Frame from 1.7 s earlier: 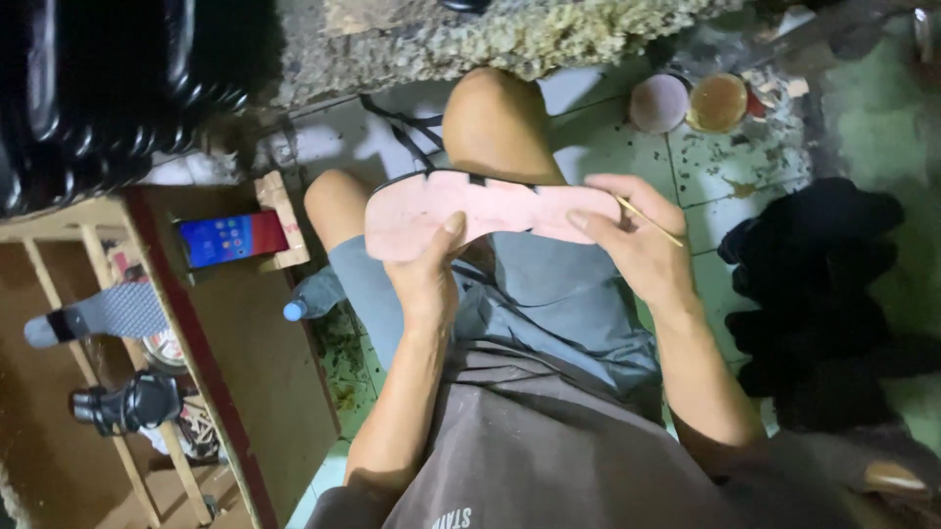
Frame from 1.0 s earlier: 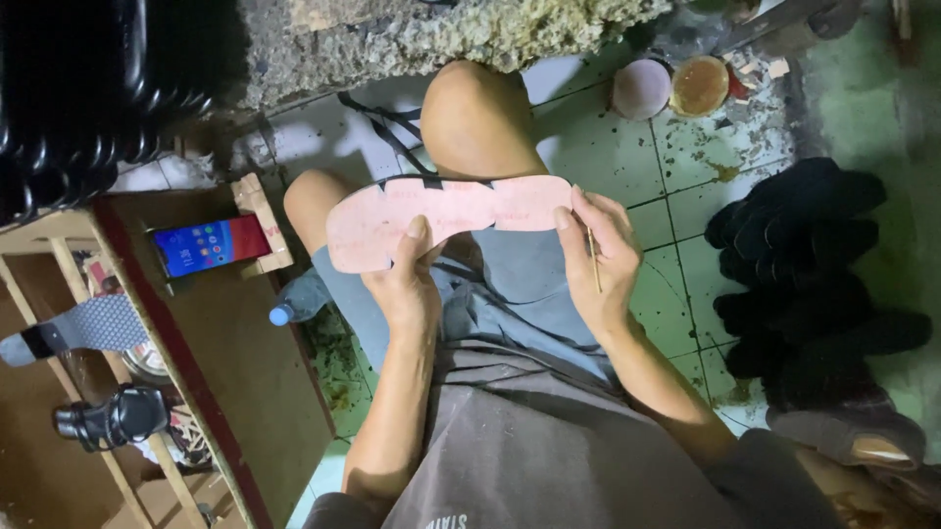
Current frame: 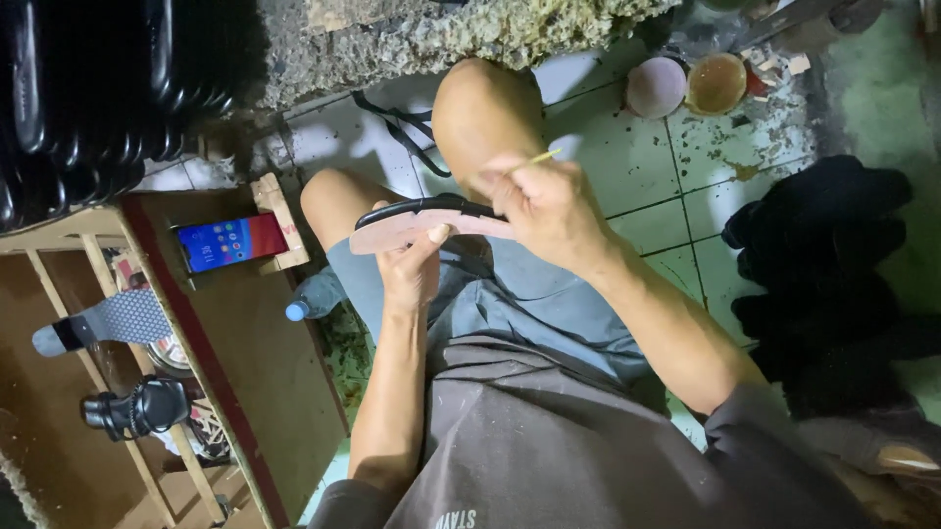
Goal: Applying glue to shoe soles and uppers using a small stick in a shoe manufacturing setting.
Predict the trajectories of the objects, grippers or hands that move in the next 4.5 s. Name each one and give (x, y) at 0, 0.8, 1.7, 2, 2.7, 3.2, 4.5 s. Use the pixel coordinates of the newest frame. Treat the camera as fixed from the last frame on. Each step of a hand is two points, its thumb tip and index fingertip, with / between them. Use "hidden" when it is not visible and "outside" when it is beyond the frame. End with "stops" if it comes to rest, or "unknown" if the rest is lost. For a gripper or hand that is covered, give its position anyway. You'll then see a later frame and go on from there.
pink notched sole template: (445, 225) (447, 193) (449, 213) (451, 221) (443, 208) (439, 202) (482, 214)
thin yellowish stick: (522, 165) (582, 206) (587, 188) (593, 167) (606, 185) (525, 261) (549, 224)
black shoe sole: (445, 204) (436, 165) (442, 187) (448, 200) (431, 179) (425, 179) (426, 229)
left hand: (452, 226)/(411, 222) (446, 190)/(428, 198) (444, 210)/(429, 210) (455, 218)/(455, 212) (441, 209)/(423, 212) (440, 202)/(411, 207) (482, 237)/(461, 213)
right hand: (482, 174)/(486, 196) (534, 217)/(562, 156) (587, 197)/(581, 173) (538, 176)/(536, 187) (555, 167)/(552, 160) (501, 229)/(510, 248) (511, 207)/(515, 194)

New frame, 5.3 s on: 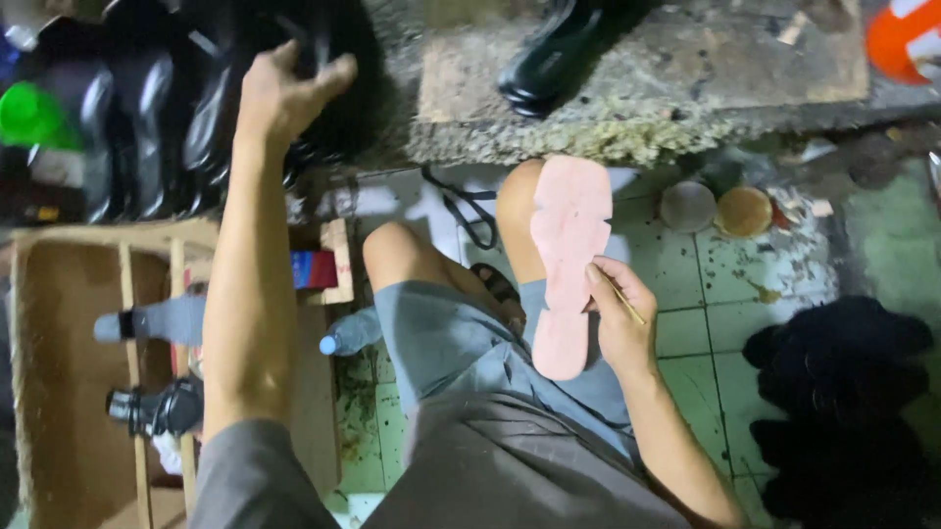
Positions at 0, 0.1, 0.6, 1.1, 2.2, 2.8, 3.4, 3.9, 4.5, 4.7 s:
pink notched sole template: (568, 264) (588, 273) (619, 291) (632, 257) (517, 261) (523, 263) (510, 266) (531, 282) stops
thin yellowish stick: (619, 295) (645, 302) (655, 333) (653, 300) (594, 329) (599, 338) (608, 322) (616, 307) (564, 270) (587, 267)
black shoe sole: (312, 66) (328, 71) (303, 111) stops
black shoe sole: (566, 44) (566, 44) outside (559, 224) (528, 240) (533, 243) (526, 244) (532, 272) (525, 281) (527, 280)
left hand: (350, 65)/(326, 63) (348, 97)/(292, 46) (572, 82)/(555, 47) (536, 278)/(536, 307) (495, 250)/(488, 234) (502, 252)/(489, 238) (487, 242)/(476, 239) (510, 288)/(505, 294) (514, 293)/(495, 303) (511, 298)/(502, 300)
right hand: (592, 273)/(588, 264) (613, 275)/(608, 270) (618, 313)/(629, 311) (633, 287)/(646, 269) (562, 335)/(595, 289) (562, 338)/(604, 298) (596, 339)/(593, 306) (569, 296)/(561, 289) (542, 262)/(544, 275) (546, 258)/(538, 264)

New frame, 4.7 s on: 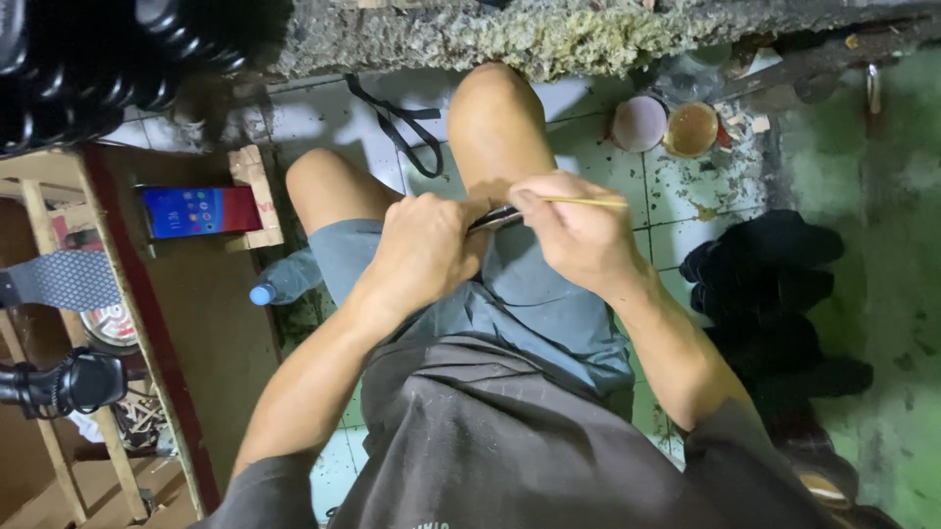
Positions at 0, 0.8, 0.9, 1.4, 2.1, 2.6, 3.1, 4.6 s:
pink notched sole template: (497, 223) (473, 249) (476, 249) (466, 200) (462, 195) (458, 210) (454, 209) (445, 201)
thin yellowish stick: (570, 201) (554, 211) (562, 199) hidden hidden (589, 158) (564, 157) (579, 259)
black shoe sole: (494, 216) (458, 205) (462, 204) (462, 167) (453, 166) (463, 185) (459, 185) (433, 172)
left hand: (477, 238)/(466, 241) (465, 244)/(463, 243) (468, 241)/(467, 235) (428, 201)/(402, 191) (424, 205)/(401, 201) (421, 210)/(422, 207) (424, 210)/(421, 204) (415, 209)/(390, 209)
right hand: (521, 192)/(513, 199) (509, 204)/(501, 210) (518, 191)/(511, 203) (568, 230)/(579, 197) (580, 204)/(583, 179) (540, 173)/(541, 180) (533, 164)/(531, 177) (533, 218)/(538, 225)

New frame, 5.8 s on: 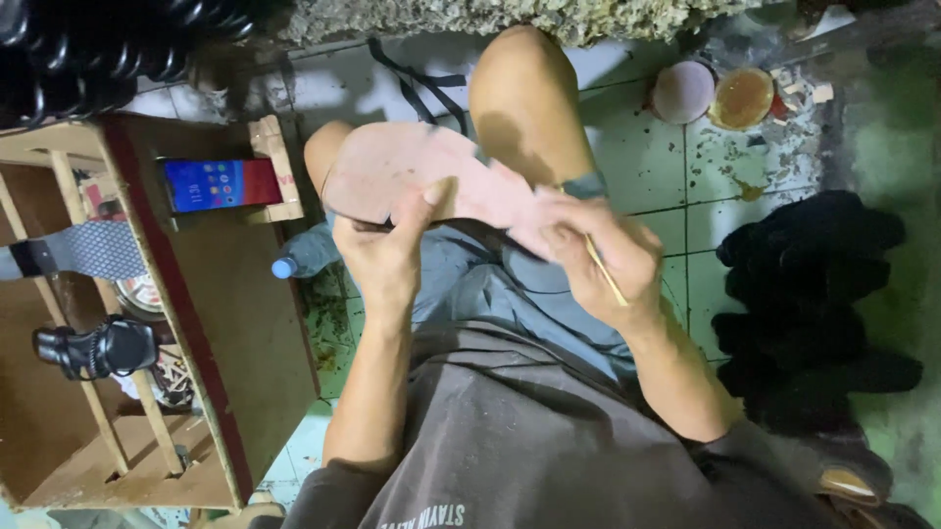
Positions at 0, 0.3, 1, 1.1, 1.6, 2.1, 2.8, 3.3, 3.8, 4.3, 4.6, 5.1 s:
pink notched sole template: (448, 179) (523, 157) (533, 159) (536, 159) (590, 145) (600, 137) (554, 162) (550, 161) (556, 160) (551, 164) (548, 172) (492, 174)
thin yellowish stick: (595, 257) (590, 214) (592, 221) (594, 221) (624, 226) (621, 190) (595, 201) (593, 200) (598, 204) (595, 211) (597, 205) (590, 217)
black shoe sole: (441, 220) (479, 190) outside outside outside outside outside outside outside outside outside outside
black shoe sole: hidden outside outside outside outside (562, 159) (522, 197) (517, 197) (520, 205) (513, 210) (514, 222) (502, 176)
left hand: (435, 193)/(383, 164) (498, 208)/(489, 183) outside outside outside (545, 208)/(551, 171) outside (275, 113)/(271, 59) outside outside (472, 166)/(418, 58) (466, 159)/(445, 154)
right hand: (556, 218)/(541, 217) (542, 182)/(544, 174) (555, 191)/(553, 192) (558, 189)/(556, 190) (602, 180)/(595, 188) (601, 162)/(605, 136) (563, 177)/(565, 166) (565, 178)/(566, 166) (565, 175)/(583, 211) (562, 178)/(574, 210) (565, 194)/(565, 167) (533, 256)/(584, 175)

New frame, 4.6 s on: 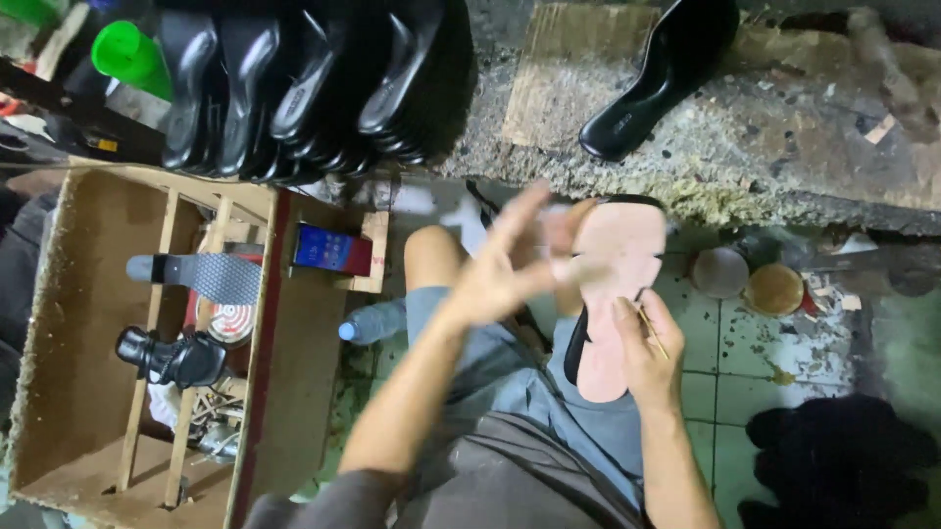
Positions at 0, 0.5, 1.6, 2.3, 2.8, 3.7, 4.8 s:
pink notched sole template: (613, 294) (572, 283) (560, 283) (583, 317) (584, 317) (558, 333) (561, 295)
thin yellowish stick: (651, 331) (648, 335) (630, 370) (649, 325) (643, 319) (659, 309) (681, 366)
black shoe sole: (579, 326) (583, 285) (583, 268) (585, 311) (587, 311) (559, 294) (564, 270)
left hand: (570, 271)/(550, 193) (552, 267)/(536, 260) (543, 255)/(531, 256) (572, 322)/(583, 310) (567, 323)/(571, 314) (548, 321)/(539, 334) (540, 291)/(511, 286)
right hand: (626, 315)/(628, 294) (592, 357)/(649, 301) (589, 378)/(632, 335) (622, 310)/(612, 310) (620, 302)/(612, 308) (622, 294)/(612, 300) (653, 321)/(676, 313)

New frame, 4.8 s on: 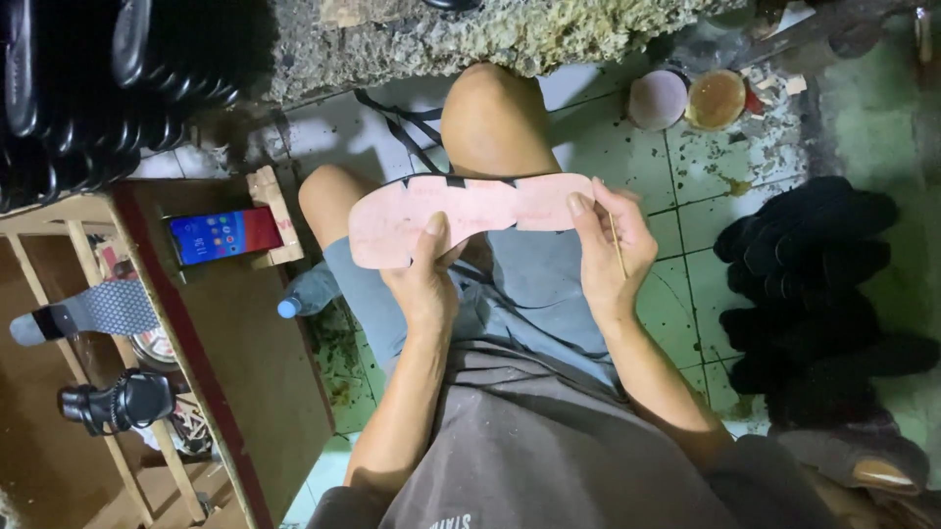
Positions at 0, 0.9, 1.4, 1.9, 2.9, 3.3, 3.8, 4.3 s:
pink notched sole template: (468, 209) (441, 228) (442, 227) (451, 195) (439, 218) (437, 212) (444, 207) (444, 206)
thin yellowish stick: (615, 240) (519, 163) (543, 134) (589, 197) (553, 170) (572, 150) (531, 270) (531, 275)
black shoe sole: (456, 181) (438, 207) (442, 205) (440, 165) (437, 196) (436, 187) stops
left hand: (442, 213)/(414, 216) (442, 229)/(396, 228) (444, 225)/(399, 219) (454, 191)/(436, 194) (461, 214)/(448, 213) (440, 214)/(432, 212) (452, 211)/(428, 215) (449, 203)/(417, 209)
right hand: (574, 200)/(596, 183) (473, 182)/(475, 202) (497, 161)/(495, 178) (544, 193)/(549, 163) (514, 182)/(517, 200) (523, 166)/(521, 177) (508, 236)/(513, 253) (507, 236)/(516, 256)

